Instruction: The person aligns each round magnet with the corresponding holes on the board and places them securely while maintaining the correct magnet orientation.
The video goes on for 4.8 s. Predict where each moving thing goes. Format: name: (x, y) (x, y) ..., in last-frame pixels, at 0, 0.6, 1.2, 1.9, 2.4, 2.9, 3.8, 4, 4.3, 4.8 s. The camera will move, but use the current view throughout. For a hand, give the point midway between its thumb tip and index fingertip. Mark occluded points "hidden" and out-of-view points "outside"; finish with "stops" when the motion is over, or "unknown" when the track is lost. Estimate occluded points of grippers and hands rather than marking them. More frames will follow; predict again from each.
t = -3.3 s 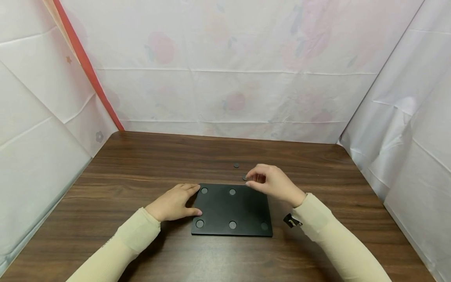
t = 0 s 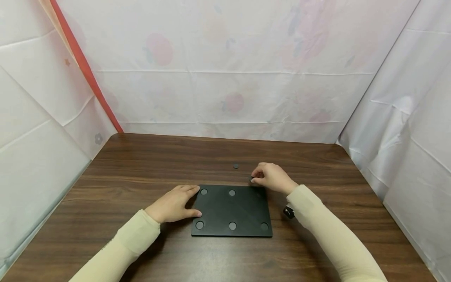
small round dark gray magnet: (252, 179) (259, 188) (259, 192) stops
right hand: (246, 180) (254, 191) (254, 195) (254, 195) (254, 195) (253, 194) (243, 166) (236, 160) (230, 159) (229, 164)

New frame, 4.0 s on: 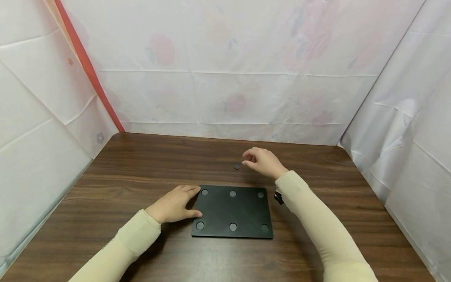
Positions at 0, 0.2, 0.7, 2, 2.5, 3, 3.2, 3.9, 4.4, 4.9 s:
small round dark gray magnet: (237, 167) (237, 167) (237, 166) (239, 170) (246, 167) (256, 174) (261, 182) (264, 205) (266, 217) (266, 225)
right hand: (237, 161) (231, 159) (230, 165) (233, 169) (240, 167) (250, 177) (255, 186) (260, 209) (260, 220) (261, 228)

